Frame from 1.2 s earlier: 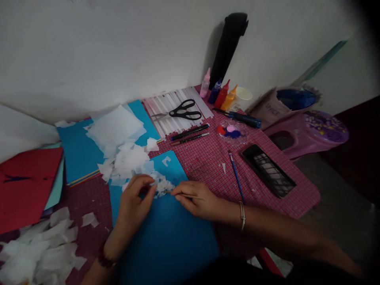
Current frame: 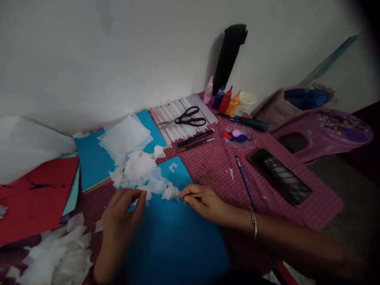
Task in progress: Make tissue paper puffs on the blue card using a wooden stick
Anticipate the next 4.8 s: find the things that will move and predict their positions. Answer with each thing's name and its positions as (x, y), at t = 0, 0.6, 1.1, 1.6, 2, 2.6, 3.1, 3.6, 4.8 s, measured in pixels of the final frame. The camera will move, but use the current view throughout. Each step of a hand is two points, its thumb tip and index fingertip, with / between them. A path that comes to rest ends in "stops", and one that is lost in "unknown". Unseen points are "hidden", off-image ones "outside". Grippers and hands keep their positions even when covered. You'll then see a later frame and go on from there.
wooden stick: (195, 195) (193, 195) (192, 191) (204, 192) (199, 200) (196, 197) (200, 188) (201, 193) (198, 192)
small white tissue square: hidden hidden (176, 223) (174, 200) (175, 201) hidden hidden hidden hidden
small white tissue square: hidden hidden hidden hidden hidden hidden hidden (159, 172) (158, 202)
left hand: (146, 193)/(145, 195) (149, 183)/(147, 186) (170, 224)/(170, 233) (169, 196)/(171, 199) (170, 195)/(171, 198) (150, 186)/(148, 185) (148, 184)/(149, 184) (155, 173)/(153, 176) (155, 201)/(154, 203)
right hand: (187, 198)/(181, 201) (186, 198)/(180, 201) (186, 195)/(180, 197) (196, 194)/(192, 197) (190, 201)/(184, 204) (189, 198)/(184, 201) (193, 189)/(190, 193) (193, 196)/(188, 201) (190, 194)/(188, 197)

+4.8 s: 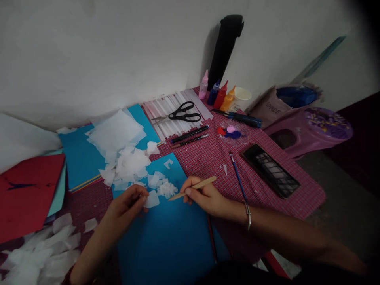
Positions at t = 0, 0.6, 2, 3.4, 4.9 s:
small white tissue square: (151, 199) (166, 215) (167, 195) (167, 199) (165, 200)
left hand: (148, 198)/(147, 200) (160, 208)/(161, 216) (161, 201)/(164, 194) (157, 198)/(159, 198) (160, 194)/(161, 198)
right hand: (184, 190)/(182, 193) (182, 187)/(178, 188) (182, 195)/(176, 199) (192, 183)/(188, 187) (183, 196)/(178, 201)

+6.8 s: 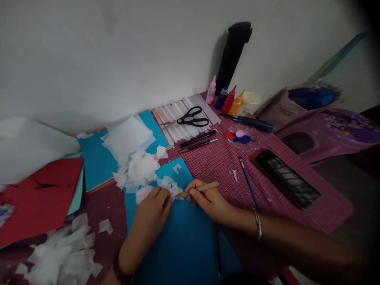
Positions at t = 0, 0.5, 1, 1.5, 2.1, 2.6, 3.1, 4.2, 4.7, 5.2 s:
wooden stick: (197, 190) (197, 190) (196, 191) (197, 187) (204, 186) (201, 200) (199, 206) (199, 191) (199, 190) (198, 185)
small white tissue square: hidden hidden hidden (161, 210) (179, 201) (179, 200) hidden hidden hidden hidden
small white tissue square: hidden hidden hidden (162, 182) (162, 182) (162, 182) (162, 182) (162, 182) (164, 185) (172, 212)
left hand: (168, 198)/(170, 201) (138, 177)/(146, 169) (165, 178)/(166, 178) (156, 211)/(153, 212) (173, 198)/(172, 203) (173, 195)/(174, 197) (169, 191)/(172, 191) (154, 182)/(156, 181) (157, 182)/(160, 183) (169, 211)/(167, 209)
right hand: (190, 189)/(187, 195) (191, 190)/(188, 198) (191, 192)/(186, 196) (191, 189)/(187, 192) (197, 186)/(195, 190) (194, 201)/(189, 205) (191, 205)/(185, 208) (193, 192)/(189, 198) (192, 190)/(190, 195) (192, 185)/(189, 188)

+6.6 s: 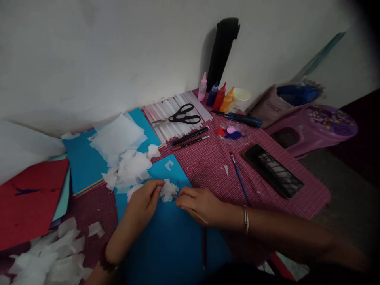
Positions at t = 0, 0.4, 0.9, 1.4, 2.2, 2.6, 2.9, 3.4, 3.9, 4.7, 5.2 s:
wooden stick: (194, 212) (196, 180) (196, 182) (196, 201) (212, 197) (204, 197) hidden hidden hidden hidden hidden
small white tissue square: hidden hidden (150, 149) (167, 217) (192, 215) (185, 217) (178, 220) (175, 222) (174, 213) (183, 214) (184, 216)
thin white tissue square: hidden hidden hidden hidden hidden hidden hidden hidden hidden (168, 224) (179, 250)
left hand: (160, 187)/(164, 186) (147, 173)/(149, 171) (153, 145)/(149, 149) (164, 208)/(161, 211) (194, 215)/(184, 202) (183, 219)/(183, 218) (176, 212)/(172, 213) (171, 218)/(172, 216) (169, 217)/(166, 219) (167, 225)/(161, 224) (180, 222)/(185, 224)
right hand: (182, 207)/(178, 209) (191, 178)/(190, 185) (190, 180)/(188, 187) (185, 207)/(179, 200) (191, 205)/(191, 207) (181, 204)/(185, 208) (190, 232)/(186, 219) (180, 221)/(183, 217) (183, 214)/(186, 212) (187, 220)/(193, 216) (189, 216)/(187, 221)

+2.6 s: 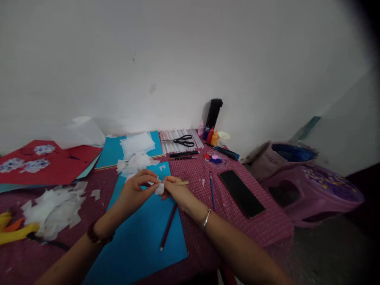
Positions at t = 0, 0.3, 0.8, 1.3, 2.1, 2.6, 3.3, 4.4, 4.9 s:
wooden stick: (177, 184) hidden hidden hidden hidden hidden hidden (169, 188) (167, 186)
thin white tissue square: hidden hidden hidden hidden (148, 192) (148, 215) stops
left hand: (158, 184)/(159, 186) (156, 181)/(153, 185) (151, 185)/(152, 187) (150, 186)/(148, 190) (147, 192)/(143, 193) (155, 192)/(158, 196) (159, 185)/(158, 189) (159, 189)/(157, 190) (159, 190)/(155, 193)
right hand: (161, 181)/(162, 187) (159, 190)/(160, 188) (156, 187)/(159, 191) (159, 186)/(162, 189) (160, 190)/(165, 192) (163, 194)/(161, 195) (159, 186)/(163, 190) (166, 192)/(162, 190) (161, 188)/(162, 191)

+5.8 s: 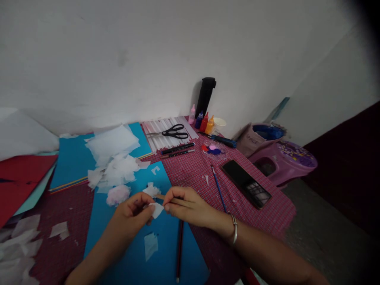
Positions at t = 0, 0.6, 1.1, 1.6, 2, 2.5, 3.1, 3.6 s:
wooden stick: (173, 202) (170, 203) (173, 193) (198, 191) (181, 189) (184, 190) (181, 192) (182, 186)
small white tissue square: (157, 210) (156, 211) (150, 208) (156, 207) (162, 197) (166, 198) (161, 203) (162, 201)
left hand: (156, 205)/(152, 208) (158, 204)/(155, 198) (143, 216)/(143, 216) (148, 210)/(146, 218) (148, 208)/(157, 208) (159, 203)/(160, 195) (154, 206)/(158, 210) (148, 212)/(157, 214)
right hand: (165, 208)/(167, 210) (170, 210)/(169, 210) (171, 195)/(170, 200) (179, 185)/(172, 192) (166, 195)/(169, 204) (167, 202)/(171, 198) (166, 205)/(167, 201) (170, 194)/(172, 200)

